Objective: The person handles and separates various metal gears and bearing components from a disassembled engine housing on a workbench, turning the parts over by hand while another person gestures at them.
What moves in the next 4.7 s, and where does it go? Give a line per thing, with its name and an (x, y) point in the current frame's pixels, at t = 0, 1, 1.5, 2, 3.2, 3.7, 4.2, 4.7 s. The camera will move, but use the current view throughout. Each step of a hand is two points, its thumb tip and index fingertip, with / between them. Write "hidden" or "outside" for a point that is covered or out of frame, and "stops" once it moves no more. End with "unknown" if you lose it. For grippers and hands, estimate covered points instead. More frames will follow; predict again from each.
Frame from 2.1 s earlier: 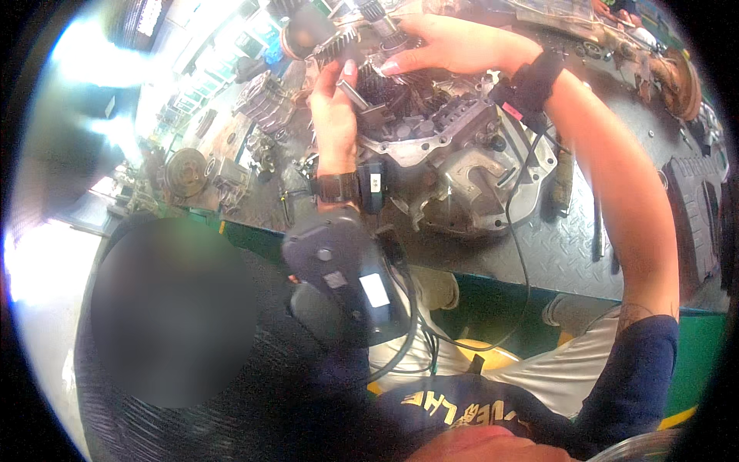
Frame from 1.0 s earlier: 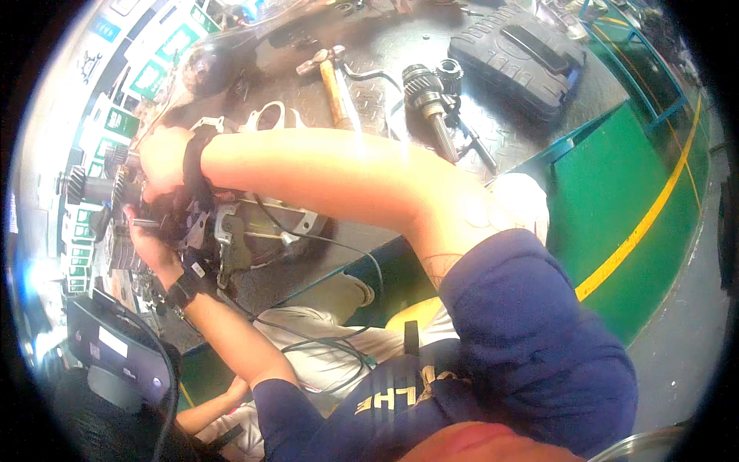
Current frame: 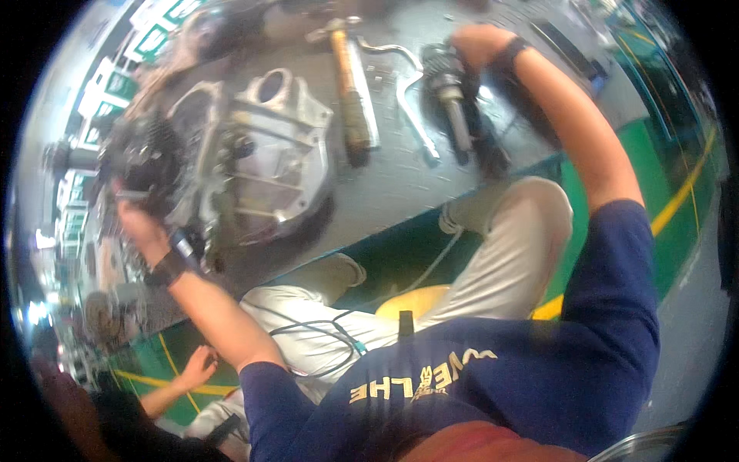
helical steel gear with wide bore: (455, 43) (417, 21) (361, 161) (356, 165) (357, 158) (363, 159) (358, 160) (349, 159)
small splined steel hub: hidden hidden hidden (320, 176) hidden hidden hidden (338, 197)
left hand: (121, 189)/(125, 168) (86, 242)/(80, 208) (258, 215)/(279, 144) (304, 189)/(308, 138) (304, 181)/(319, 135) (308, 183)/(326, 140) (296, 182)/(325, 140) (289, 185)/(317, 141)
right hand: (479, 68)/(466, 54) (442, 33)/(400, 14) (377, 190)/(287, 173) (369, 184)/(263, 157) (355, 197)/(327, 135) (361, 205)/(336, 135) (357, 192)/(332, 126) (354, 196)/(327, 132)

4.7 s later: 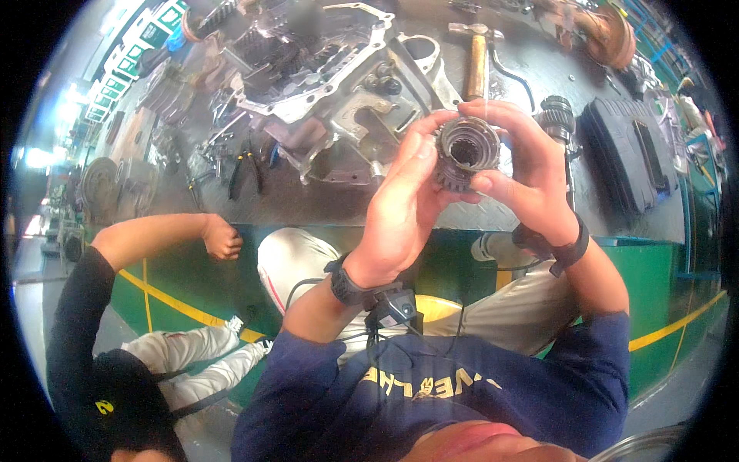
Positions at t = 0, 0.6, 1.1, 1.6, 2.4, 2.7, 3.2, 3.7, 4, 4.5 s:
helical steel gear with wide bore: (468, 147) (446, 152) (439, 156) (440, 156) (439, 156) (445, 157) (433, 154) (448, 158) (453, 160) (462, 153)
small splined steel hub: (454, 176) hidden hidden hidden hidden hidden hidden hidden hidden (439, 184)
left hand: (419, 137)/(454, 114) (404, 140)/(437, 115) (398, 147)/(432, 122) (399, 145)/(432, 122) (398, 144)/(430, 119) (404, 146)/(434, 122) (384, 144)/(425, 119) (402, 145)/(438, 125) (407, 147)/(438, 127) (407, 141)/(438, 127)
right hand: (470, 182)/(474, 112) outside outside (308, 3)/outside (302, 4)/outside (302, 4)/outside (377, 4)/outside (449, 202)/(450, 126) (443, 200)/(450, 124) (459, 190)/(470, 116)

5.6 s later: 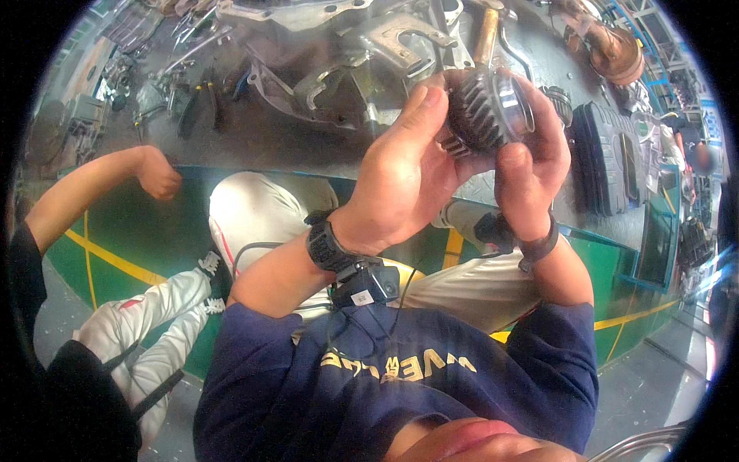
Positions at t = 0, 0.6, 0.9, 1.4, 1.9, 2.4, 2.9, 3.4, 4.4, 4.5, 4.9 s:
helical steel gear with wide bore: (491, 111) (478, 119) (472, 126) (484, 123) (485, 122) (482, 125) (480, 122) (484, 114) (500, 99) (518, 96) (552, 29)
small splined steel hub: (455, 136) (444, 120) (442, 123) (456, 119) (451, 113) (450, 108) (441, 111) (422, 109) (399, 89) (400, 90) (409, 94)
left hand: (421, 79)/(484, 76) (417, 84)/(446, 60) (407, 79)/(438, 54) (423, 129)/(445, 53) (436, 105)/(458, 71) (453, 119)/(471, 85) (451, 118)/(457, 81) (421, 94)/(440, 80) (418, 91)/(420, 55) (407, 86)/(412, 57) (420, 91)/(426, 66)
right hand: (502, 155)/(521, 79) (468, 162)/(487, 76) (462, 168)/(480, 83) (466, 151)/(482, 92) (466, 162)/(497, 83) (459, 168)/(494, 86) (457, 167)/(496, 85) (483, 147)/(501, 82) (546, 102)/(483, 68) (570, 97)/(495, 65) (583, 51)/outside

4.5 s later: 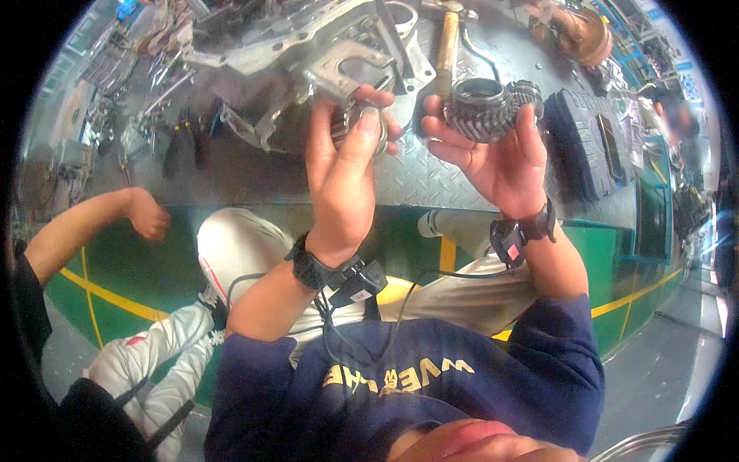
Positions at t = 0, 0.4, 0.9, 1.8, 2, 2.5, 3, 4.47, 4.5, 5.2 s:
helical steel gear with wide bore: (479, 110) (501, 35) hidden (461, 166) (437, 166) (435, 159) (435, 154) (432, 145) (432, 145) (441, 145)
small splined steel hub: (356, 127) (367, 128) (350, 69) (396, 216) (395, 210) (399, 208) (397, 203) (400, 188) (400, 188) (408, 184)
small cylindrical bearing sleeve: hidden hidden hidden (259, 49) (259, 49) (255, 45) hidden hidden hidden outside
left hand: (361, 123)/(365, 89) (376, 125)/(381, 95) (349, 62)/(380, 46) (391, 168)/(446, 157) (409, 174)/(445, 164) (408, 168)/(435, 159) (410, 161)/(441, 155) (411, 153)/(437, 141) (410, 153)/(437, 141) (418, 148)/(440, 143)
right hand: (533, 102)/(453, 81) (534, 56)/outside unknown

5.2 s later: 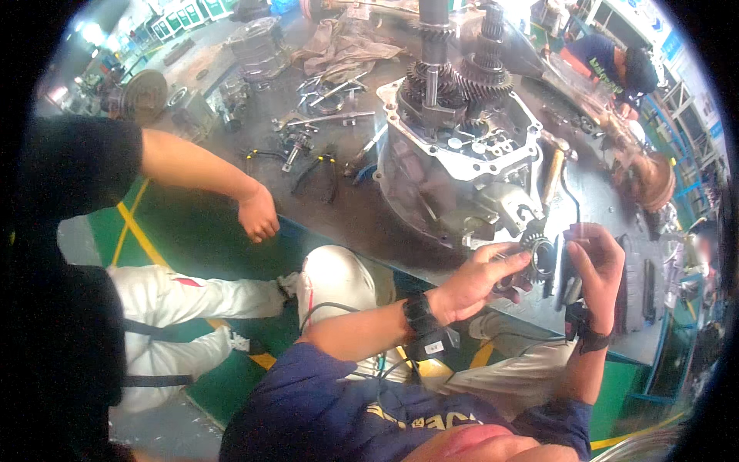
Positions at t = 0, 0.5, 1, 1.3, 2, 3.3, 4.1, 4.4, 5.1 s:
helical steel gear with wide bore: (538, 256) (535, 270) (535, 271) (535, 265) (534, 263) (593, 265) (586, 263) stops
small splined steel hub: (508, 277) (503, 288) (496, 290) (500, 282) (496, 279) (535, 263) stops
left hand: (525, 254)/(536, 255) (519, 265)/(528, 265) (477, 328)/(494, 327) (456, 316)/(485, 323) (483, 229)/(521, 253) (515, 193)/(571, 201) (520, 224)/(560, 228) stops
right hand: (572, 251)/(574, 231) (553, 258)/(547, 251) (560, 272)/(551, 257) (554, 272)/(548, 251) (525, 293)/(544, 241) (595, 301)/(591, 238) (589, 292)/(588, 237) (587, 294)/(585, 238) (583, 299)/(587, 241)

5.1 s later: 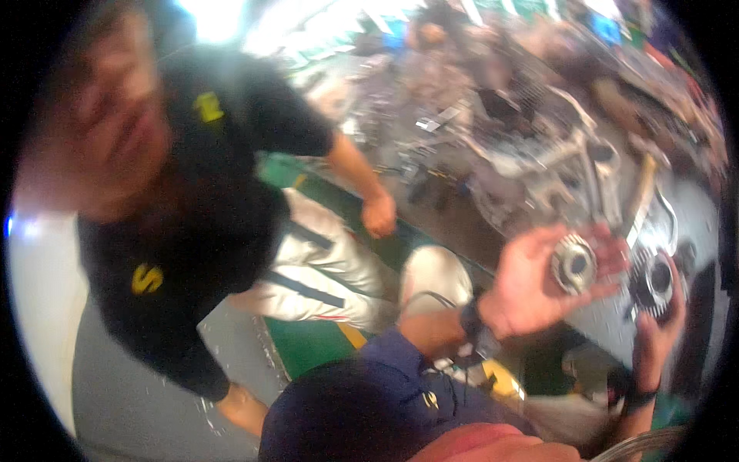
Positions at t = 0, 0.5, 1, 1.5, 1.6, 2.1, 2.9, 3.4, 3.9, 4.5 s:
helical steel gear with wide bore: (652, 282) (647, 280) (648, 278) (651, 275) (649, 274) (647, 280) (642, 272) stops
small splined steel hub: (574, 264) (568, 261) (554, 226) (470, 70) (482, 60) (494, 50) (499, 51) (502, 54) (505, 60) (534, 87)
left hand: (561, 221)/(606, 225) (557, 215)/(603, 222) (529, 197)/(595, 173) (417, 52)/(473, 47) (438, 43)/(477, 34) (445, 47)/(489, 44) (459, 38)/(495, 32) (463, 42)/(496, 42) (467, 44)/(501, 45) (498, 68)/(532, 74)
right hand: (640, 316)/(664, 254) (632, 311)/(658, 245) (636, 311)/(656, 249) (638, 303)/(655, 252) (638, 309)/(654, 252) (636, 312)/(654, 253) (635, 301)/(649, 247) (632, 306)/(648, 249) stops

